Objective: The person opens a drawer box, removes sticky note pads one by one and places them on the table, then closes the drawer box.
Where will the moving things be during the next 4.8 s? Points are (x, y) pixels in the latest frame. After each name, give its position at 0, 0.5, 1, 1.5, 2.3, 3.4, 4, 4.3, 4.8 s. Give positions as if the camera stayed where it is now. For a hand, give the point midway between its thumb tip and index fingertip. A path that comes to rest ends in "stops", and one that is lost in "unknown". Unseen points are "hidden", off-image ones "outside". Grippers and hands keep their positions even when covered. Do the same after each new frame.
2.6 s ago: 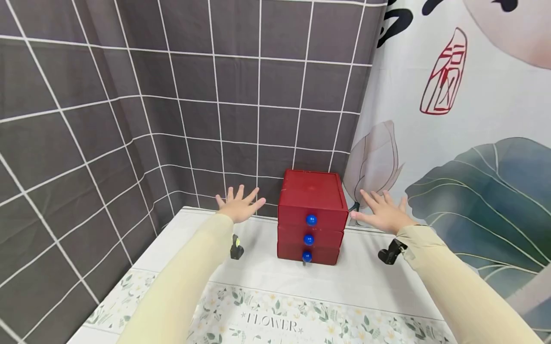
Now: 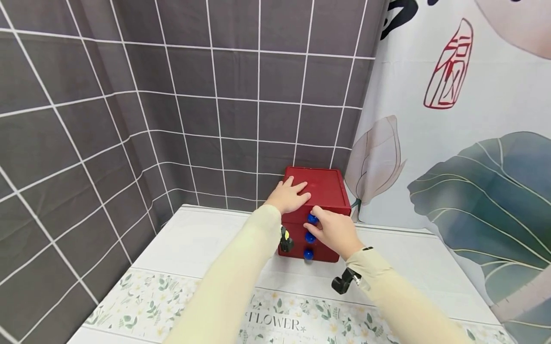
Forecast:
red drawer with blue knob: (313, 216) (313, 219) (313, 220) (315, 223) (316, 225) (317, 227) (318, 229) stops
right hand: (315, 226) (315, 223) (315, 227) (316, 231) (316, 237) (316, 240) (317, 244) (317, 246) (318, 249)

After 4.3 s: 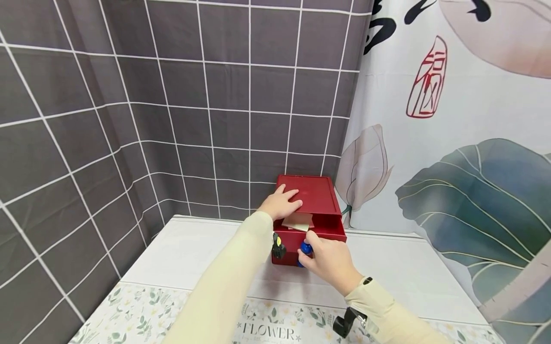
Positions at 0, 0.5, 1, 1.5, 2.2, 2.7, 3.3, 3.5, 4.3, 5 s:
right hand: (309, 251) (310, 254) (311, 256) (311, 260) (308, 256) (304, 233) (303, 240) (304, 241) (307, 244) (308, 239)

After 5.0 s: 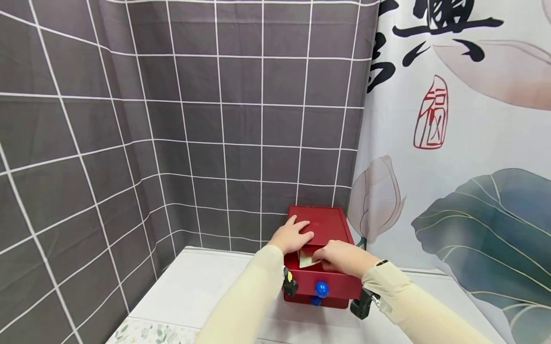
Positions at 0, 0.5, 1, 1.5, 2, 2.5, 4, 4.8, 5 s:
pale yellow-green sticky note pad: (311, 258) (314, 259) (325, 258) (334, 253) (340, 247) (340, 243) (366, 235) (375, 263) (374, 271)
right hand: (320, 268) (324, 261) (338, 257) (348, 249) (356, 244) (358, 240) (386, 238) (394, 265) (390, 271)

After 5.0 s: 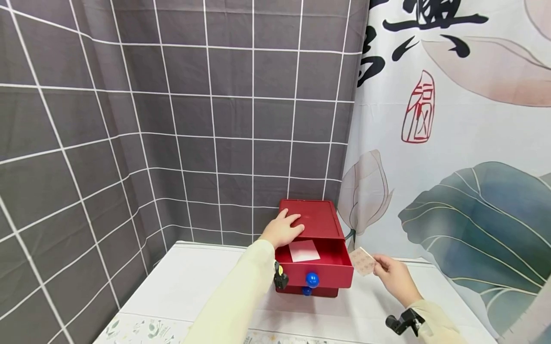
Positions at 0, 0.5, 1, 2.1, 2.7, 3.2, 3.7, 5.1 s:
pale yellow-green sticky note pad: (362, 262) (360, 270) (361, 281) (357, 296) stops
right hand: (378, 261) (374, 270) (372, 281) (364, 310) (363, 306) (364, 254) (328, 234) (308, 261)

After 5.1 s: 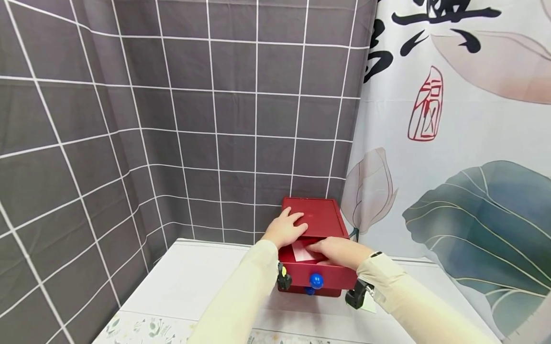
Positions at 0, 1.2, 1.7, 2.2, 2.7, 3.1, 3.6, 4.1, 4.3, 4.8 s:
pink sticky note pad: (305, 250) (305, 254) (306, 251) (310, 251) (312, 246) (318, 241) (342, 230) (361, 232) (368, 232) (369, 239)
right hand: (312, 261) (318, 260) (312, 256) (323, 257) (326, 246) (334, 242) (360, 232) (380, 233) (387, 233) (388, 240)

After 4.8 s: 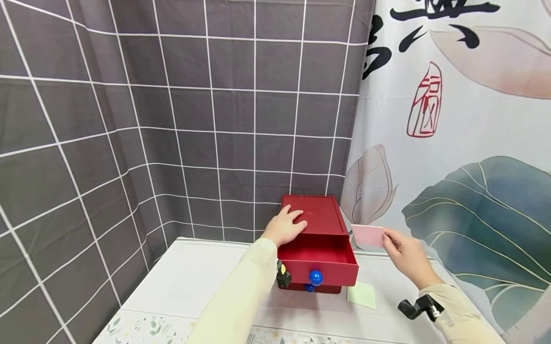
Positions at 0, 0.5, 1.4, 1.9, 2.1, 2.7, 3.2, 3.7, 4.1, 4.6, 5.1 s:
red drawer with blue knob: (317, 262) (317, 262) (317, 262) (317, 262) (317, 262) (317, 262) (317, 262) (317, 262) (318, 259) (315, 253) (314, 251)
pink sticky note pad: (368, 236) (365, 255) (364, 278) (361, 290) (361, 291) (359, 294) (369, 296) stops
right hand: (387, 237) (380, 253) (372, 279) (366, 297) (364, 301) (361, 306) (357, 300) (341, 305) (332, 297) (329, 288) (328, 284)

